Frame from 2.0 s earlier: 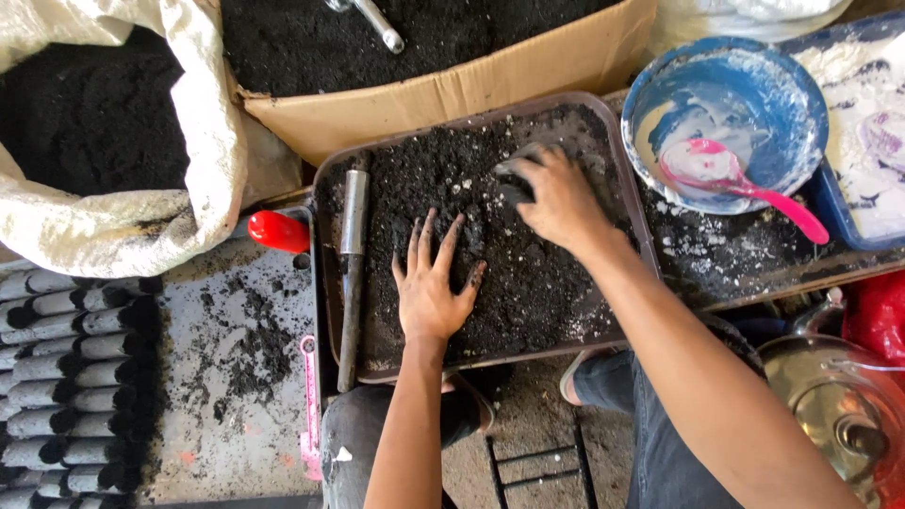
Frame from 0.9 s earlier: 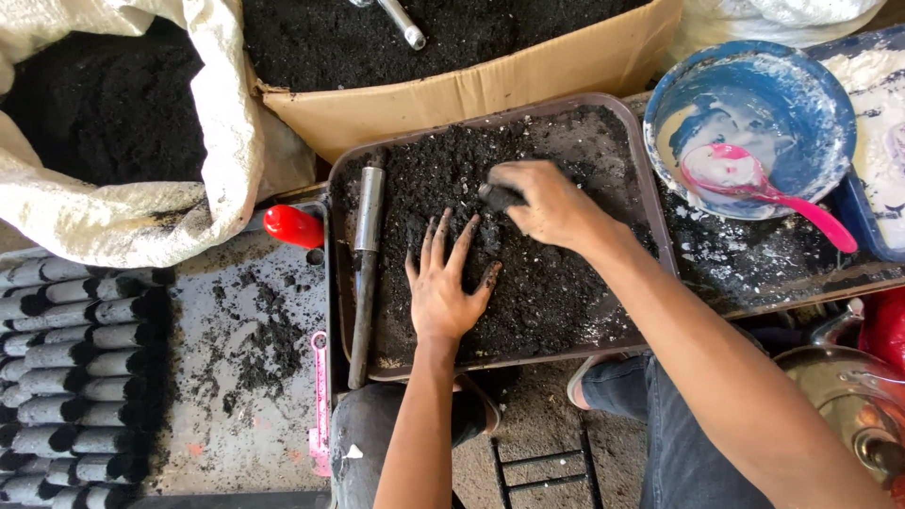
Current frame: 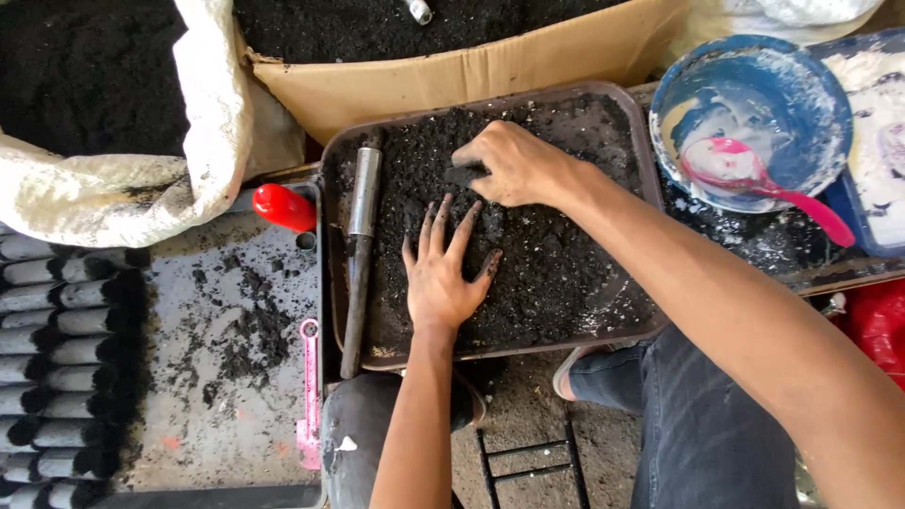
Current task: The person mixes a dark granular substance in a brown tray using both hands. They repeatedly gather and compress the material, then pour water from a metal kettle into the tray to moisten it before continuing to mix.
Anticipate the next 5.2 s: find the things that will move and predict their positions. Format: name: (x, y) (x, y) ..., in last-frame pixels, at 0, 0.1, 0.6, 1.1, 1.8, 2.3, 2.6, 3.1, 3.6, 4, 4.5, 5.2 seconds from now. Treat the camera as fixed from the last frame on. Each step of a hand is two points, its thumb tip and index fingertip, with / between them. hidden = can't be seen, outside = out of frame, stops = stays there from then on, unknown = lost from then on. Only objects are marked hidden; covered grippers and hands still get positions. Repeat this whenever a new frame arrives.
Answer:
dark granular mixture: (495, 226) (494, 226) (490, 223) (502, 228) (501, 224) (470, 228) (462, 227) (472, 233) (472, 238) (482, 227) stops
left hand: (500, 257)/(476, 205) (499, 255)/(474, 209) (498, 253)/(472, 202) (500, 254)/(476, 203) (477, 245)/(464, 200) (455, 244)/(448, 218) (463, 247)/(438, 202) (454, 244)/(437, 207) (450, 245)/(438, 209) (456, 243)/(443, 212) (464, 243)/(445, 215) (450, 262)/(413, 229)
right hand: (470, 184)/(453, 164) (470, 190)/(453, 179) (541, 214)/(516, 179) (536, 227)/(518, 200) (594, 291)/(556, 188) (477, 256)/(461, 200) (444, 216)/(441, 193) (520, 287)/(489, 208) (496, 249)/(468, 188) (513, 222)/(490, 179) (514, 239)/(501, 209) (529, 210)/(525, 157)

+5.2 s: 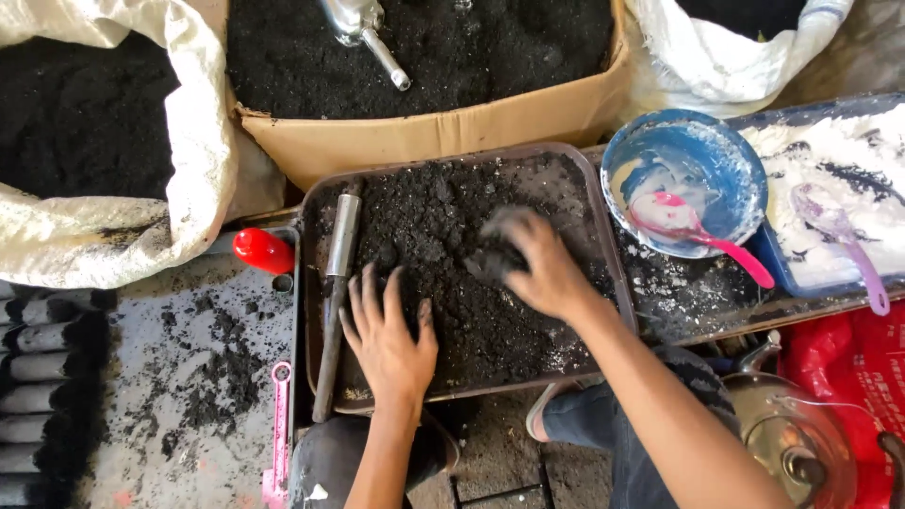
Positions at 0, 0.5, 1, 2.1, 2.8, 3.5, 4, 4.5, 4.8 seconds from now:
dark granular mixture: (460, 269) (443, 263) (450, 266) (448, 270) (438, 270) (440, 270) (429, 273) stops
left hand: (425, 306)/(390, 274) (402, 272)/(374, 251) (406, 269)/(381, 256) (405, 265)/(378, 243) (403, 265)/(377, 244) (400, 263)/(375, 245) (386, 261)/(371, 250) (380, 258)/(363, 250) (382, 266)/(361, 256)
right hand: (498, 257)/(494, 210) (427, 233)/(405, 199) (490, 263)/(469, 234) (464, 236)/(454, 224) (450, 269)/(430, 264) (453, 211)/(425, 185) (412, 221)/(382, 203) (375, 214)/(342, 194) (415, 241)/(381, 226)

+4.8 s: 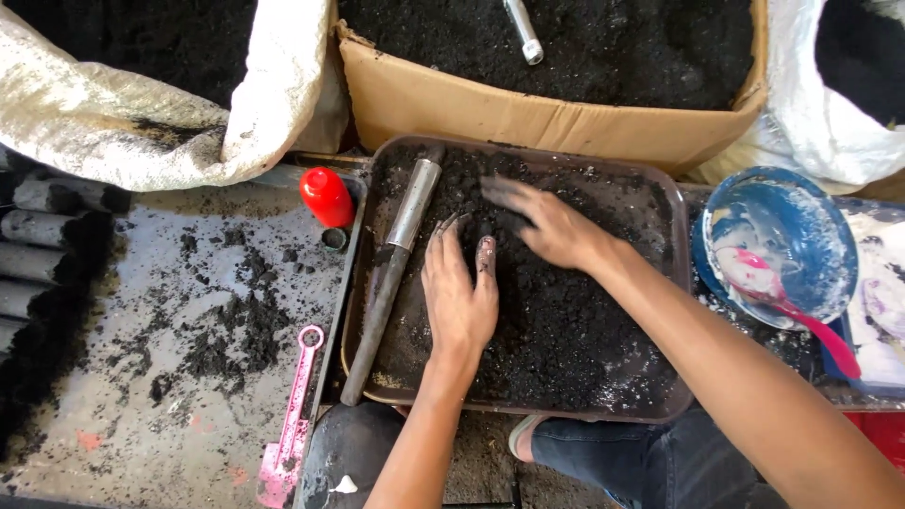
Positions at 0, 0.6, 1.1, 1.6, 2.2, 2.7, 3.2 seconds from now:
left hand: (486, 249)/(452, 230) (466, 235)/(434, 221) (484, 243)/(463, 223) (481, 238)/(473, 222) (482, 243)/(469, 223) (473, 238)/(460, 223) (480, 236)/(477, 217)
right hand: (516, 230)/(479, 202) (471, 226)/(446, 204) (506, 303)/(494, 245) (504, 238)/(511, 242) (529, 309)/(534, 211) (494, 274)/(485, 252) (495, 235)/(504, 238)

